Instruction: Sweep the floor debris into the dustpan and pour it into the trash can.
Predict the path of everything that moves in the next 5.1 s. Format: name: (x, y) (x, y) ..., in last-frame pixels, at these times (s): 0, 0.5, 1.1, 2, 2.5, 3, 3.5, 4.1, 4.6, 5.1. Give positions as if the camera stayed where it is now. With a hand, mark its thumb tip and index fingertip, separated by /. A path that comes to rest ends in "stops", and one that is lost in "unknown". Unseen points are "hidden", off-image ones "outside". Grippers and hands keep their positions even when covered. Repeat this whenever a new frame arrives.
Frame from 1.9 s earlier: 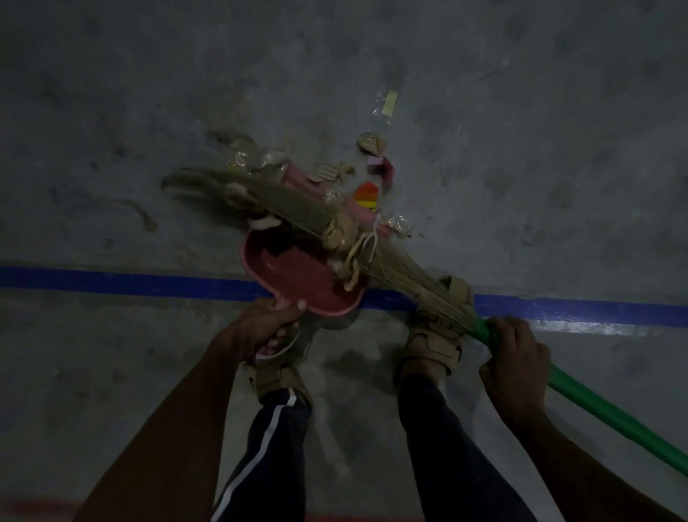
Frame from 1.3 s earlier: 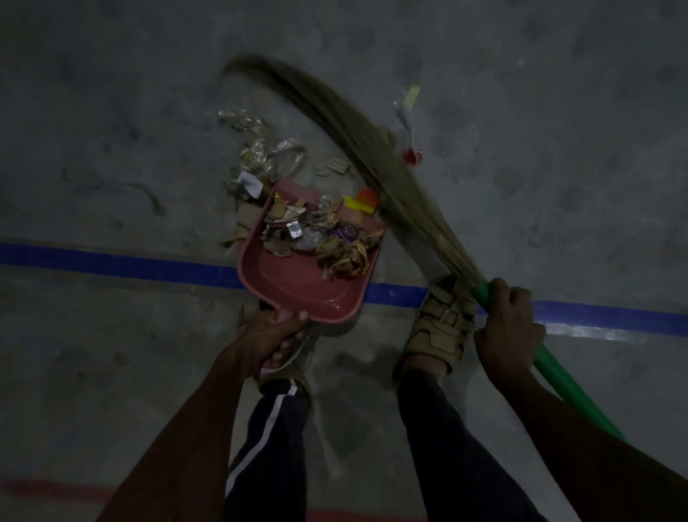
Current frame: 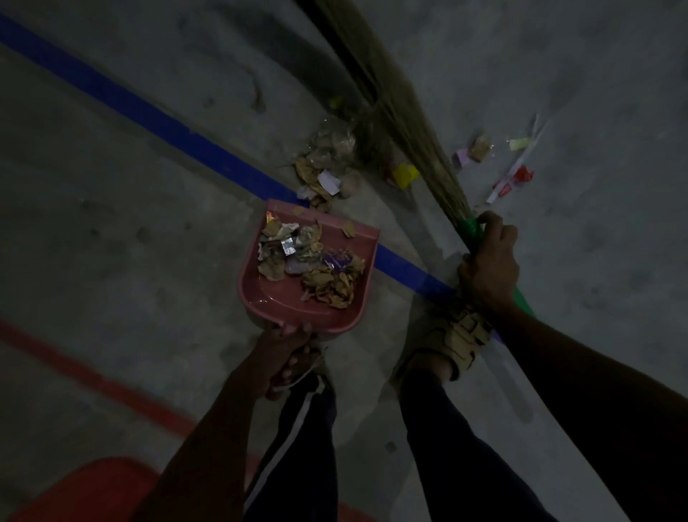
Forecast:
grass broom with green handle: (448, 196) (414, 255) (407, 272) hidden hidden hidden hidden hidden hidden hidden
red plastic dustpan: (308, 271) (299, 258) (301, 220) hidden hidden hidden hidden hidden hidden hidden
pile of cardboard and paper scraps: (308, 263) (304, 245) (307, 201) (202, 193) hidden hidden outside outside outside outside
pile of plastic wrappers and scraps: (328, 170) (322, 179) (322, 128) stops
left hand: (316, 322)/(308, 347) (290, 303)/(280, 329) (300, 276)/(288, 307) unknown
right hand: (465, 257)/(478, 221) (449, 288)/(452, 259) (447, 313)/(448, 281) unknown

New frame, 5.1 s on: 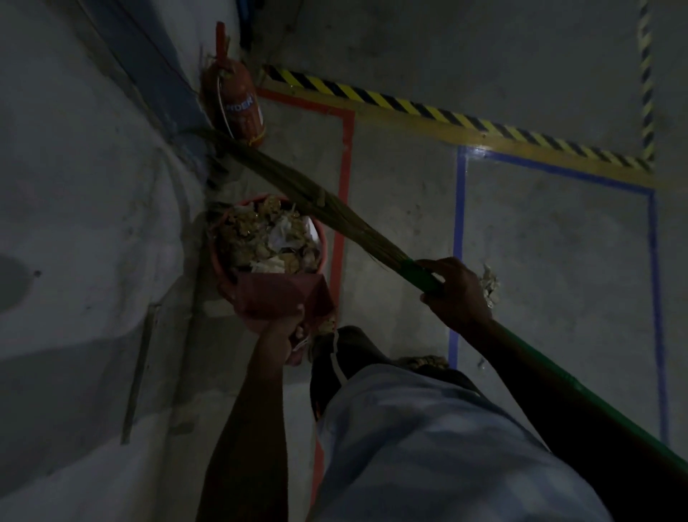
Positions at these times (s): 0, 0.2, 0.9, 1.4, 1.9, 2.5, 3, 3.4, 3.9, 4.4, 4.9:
grass broom with green handle: (382, 250) (421, 264) (567, 350) (510, 330) (476, 313) (484, 376) (476, 370) (471, 376) (488, 379) (501, 358) (477, 401)
red plastic dustpan: (283, 299) (309, 286) (489, 288) (470, 288) (450, 284) (474, 308) (473, 314) (462, 310) (476, 317) (479, 320) (480, 326)
pile of plastic wrappers and scraps: (489, 286) (489, 286) (489, 286) (489, 286) (489, 286) (517, 331) (526, 342) (526, 342) (526, 342) (527, 350) (524, 369)
left hand: (301, 306)/(302, 322) (329, 305)/(322, 326) (494, 324)/(489, 337) (475, 321)/(468, 329) (449, 307)/(444, 314) (466, 329)/(460, 335) (464, 334)/(459, 338) (452, 330)/(449, 335) (466, 336)/(462, 339) (468, 338)/(466, 338) (467, 343)/(464, 346)
right hand: (423, 299)/(418, 262) (459, 322)/(458, 286) (579, 400)/(584, 380) (515, 359)/(517, 352) (474, 333)/(478, 331) (475, 398)/(481, 396) (466, 390)/(473, 387) (462, 394)/(469, 392) (479, 396)/(488, 394) (494, 370)/(493, 368) (473, 420)/(472, 420)

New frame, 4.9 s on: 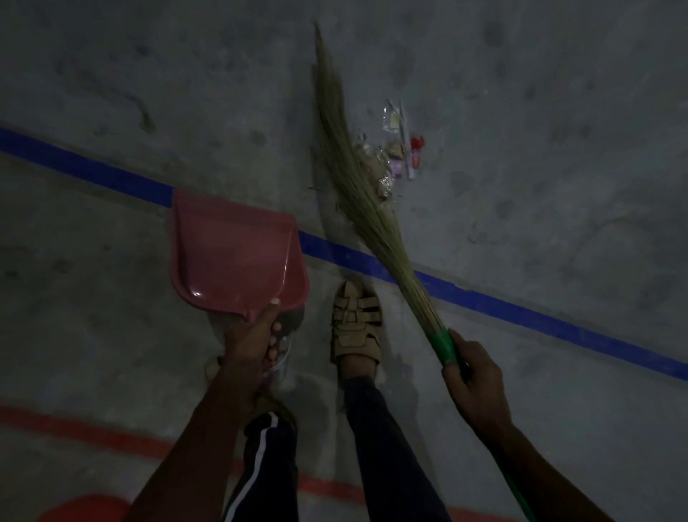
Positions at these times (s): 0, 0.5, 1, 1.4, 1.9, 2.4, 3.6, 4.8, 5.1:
grass broom with green handle: (419, 301) (444, 225) (454, 233) (403, 269) (399, 283) (379, 288) (398, 302) (384, 315) (365, 322)
red plastic dustpan: (239, 256) (304, 255) (309, 258) (305, 252) (300, 257) (278, 270) (288, 269) (290, 277) (279, 293)
pile of plastic wrappers and scraps: (382, 161) (375, 180) (375, 180) (337, 205) (297, 247) (275, 262) (286, 262) (287, 274) (278, 286)
left hand: (277, 299)/(274, 323) (310, 296)/(298, 315) (303, 300)/(285, 319) (293, 291)/(273, 306) (291, 299)/(271, 314) (270, 316)/(252, 333) (274, 315)/(252, 329) (276, 326)/(257, 338) (270, 339)/(251, 353)
right hand: (448, 360)/(450, 330) (448, 282)/(469, 260) (454, 287)/(470, 270) (413, 319)/(421, 306) (415, 334)/(422, 311) (405, 335)/(404, 316) (412, 353)/(419, 337) (395, 353)/(404, 346) (385, 362)/(392, 350)

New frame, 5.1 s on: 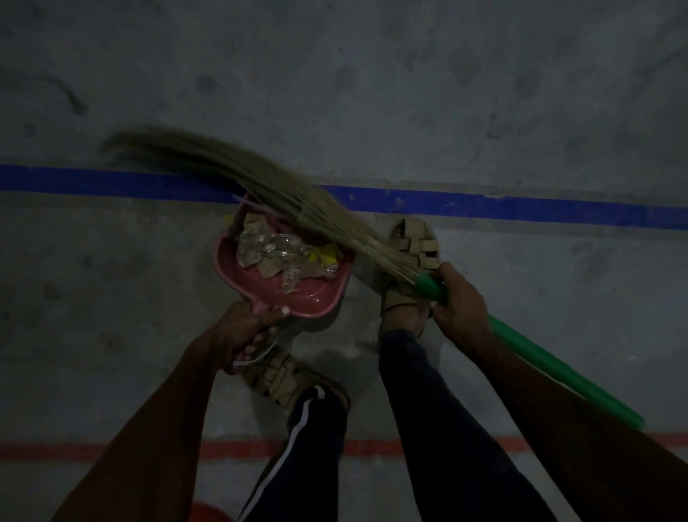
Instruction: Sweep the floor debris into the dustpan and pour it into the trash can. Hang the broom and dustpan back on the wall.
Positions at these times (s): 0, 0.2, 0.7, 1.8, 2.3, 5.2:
grass broom with green handle: (392, 263) (406, 244) (434, 215) hidden hidden hidden
left hand: (289, 308)/(273, 330) (289, 310)/(275, 332) (289, 329)/(275, 357) unknown
right hand: (427, 301)/(431, 286) (430, 294)/(442, 277) (447, 286)/(460, 266) unknown

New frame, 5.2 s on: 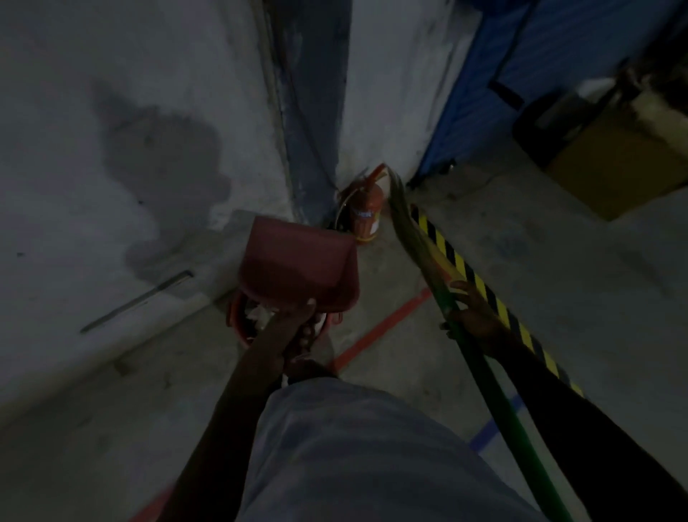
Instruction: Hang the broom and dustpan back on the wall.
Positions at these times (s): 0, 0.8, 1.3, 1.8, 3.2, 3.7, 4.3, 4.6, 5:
grass broom with green handle: (435, 282) (477, 220) (503, 183) (536, 118) (486, 102) (481, 113) (487, 105) (499, 91) (484, 72)
red plastic dustpan: (299, 267) (311, 206) (365, 144) (376, 127) (384, 123) (401, 127) (421, 147) (405, 188) (411, 168)
left hand: (315, 298)/(321, 315) (379, 234)/(375, 246) (446, 129)/(440, 154) (504, 110)/(498, 134) (458, 84)/(448, 97) (495, 19)/(513, 26) outside outside (484, 4)/outside

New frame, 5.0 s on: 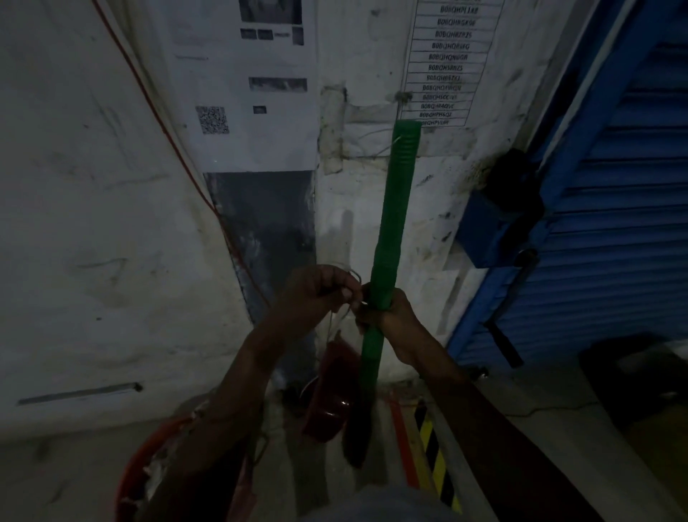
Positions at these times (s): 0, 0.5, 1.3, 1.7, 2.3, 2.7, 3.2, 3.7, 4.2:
grass broom with green handle: (373, 344) (415, 317) (513, 94) outside outside outside outside outside outside
red plastic dustpan: (333, 393) (341, 368) (415, 157) (402, 56) outside outside outside outside outside
left hand: (350, 289)/(363, 291) (362, 233)/(360, 221) outside outside outside outside outside unknown
right hand: (352, 313)/(353, 303) (401, 247)/(403, 250) outside outside outside outside outside outside outside

